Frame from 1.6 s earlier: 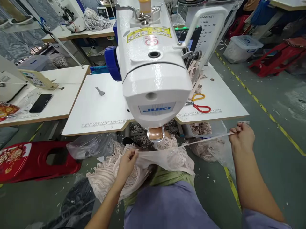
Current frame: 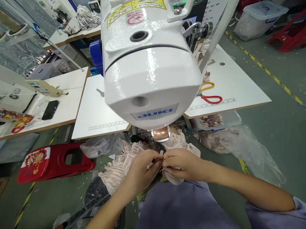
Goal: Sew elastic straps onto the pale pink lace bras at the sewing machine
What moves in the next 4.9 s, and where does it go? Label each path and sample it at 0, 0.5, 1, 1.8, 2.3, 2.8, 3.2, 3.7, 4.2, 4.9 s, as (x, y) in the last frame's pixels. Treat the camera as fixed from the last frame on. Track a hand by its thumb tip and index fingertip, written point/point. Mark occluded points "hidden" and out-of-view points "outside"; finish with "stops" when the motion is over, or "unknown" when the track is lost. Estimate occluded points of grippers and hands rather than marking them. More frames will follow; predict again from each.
pale pink lace bra: (178, 153) (173, 151) (173, 154) (173, 161) (172, 158) (171, 149) (168, 149) (165, 151) (174, 148) (172, 146)
left hand: (158, 160)/(162, 163) (159, 151)/(160, 152) (159, 152)/(163, 154) (165, 155)/(169, 155) (167, 152)/(165, 158) (156, 142)/(160, 138) (154, 143)/(160, 135) (154, 140)/(161, 136) (158, 140)/(162, 136) (155, 141)/(159, 133)
right hand: (165, 167)/(164, 172) (164, 158)/(159, 162) (165, 156)/(160, 161) (172, 151)/(171, 157) (170, 156)/(170, 160) (165, 133)/(175, 136) (163, 132)/(165, 137) (169, 137)/(168, 127) (165, 125)/(159, 124) (166, 126)/(159, 119)

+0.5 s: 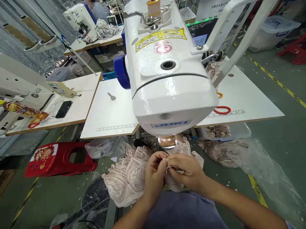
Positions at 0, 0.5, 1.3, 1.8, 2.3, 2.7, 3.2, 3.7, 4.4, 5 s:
pale pink lace bra: (179, 159) (180, 162) (180, 169) (178, 167) (178, 158) (175, 157) (171, 158) (181, 157) (178, 154) (173, 150)
left hand: (165, 158)/(166, 159) (165, 159)/(169, 161) (171, 163)/(175, 163) (174, 160)/(170, 166) (163, 148)/(167, 145) (160, 149)/(167, 142) (161, 146)/(167, 143) (165, 147)/(169, 143) (162, 148)/(166, 140) (157, 147)/(154, 145)
right hand: (170, 166)/(165, 169) (171, 164)/(166, 169) (178, 159)/(178, 165) (177, 164)/(176, 169) (172, 141)/(183, 145) (171, 139)/(172, 144) (175, 145)/(175, 135) (173, 132)/(166, 131) (173, 133)/(167, 126) (177, 135)/(175, 128)

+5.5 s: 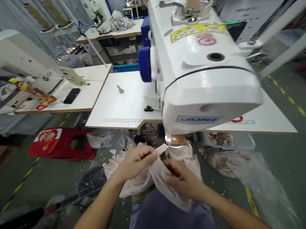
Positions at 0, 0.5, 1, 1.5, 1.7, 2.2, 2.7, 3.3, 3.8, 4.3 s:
pale pink lace bra: (176, 173) (174, 161) (177, 162) (189, 162) (188, 164) (179, 164) (178, 164) (176, 164) (177, 164) (181, 165)
red and yellow handled scissors: (236, 119) (236, 119) (236, 119) (230, 107) (227, 111) (224, 167) (185, 167) (185, 170) (198, 169) hidden
left hand: (159, 154)/(159, 163) (159, 151)/(161, 156) (164, 153)/(168, 160) (171, 157)/(168, 167) (173, 155)/(172, 163) (168, 151)/(170, 158) (169, 155)/(172, 162) (169, 152)/(169, 160) (164, 150)/(166, 156) (159, 150)/(163, 151)
right hand: (166, 180)/(164, 176) (161, 159)/(159, 160) (167, 154)/(162, 152) (233, 110)/(224, 100) (228, 116)/(222, 108) (223, 167)/(218, 155) (188, 171)/(181, 159) (188, 175)/(181, 161) (203, 171)/(192, 161) unknown

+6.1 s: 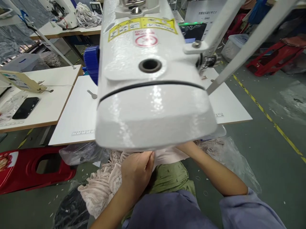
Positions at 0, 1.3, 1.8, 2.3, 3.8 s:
pale pink lace bra: (167, 156) (168, 154) (165, 167) (176, 169) (161, 191)
left hand: (151, 152)/(152, 147) (150, 151)/(152, 147) (135, 176)/(142, 175) (173, 158)/(170, 150) (164, 173)/(156, 184)
right hand: (157, 127)/(155, 128) (162, 128)/(161, 130) (172, 141)/(174, 139) unknown

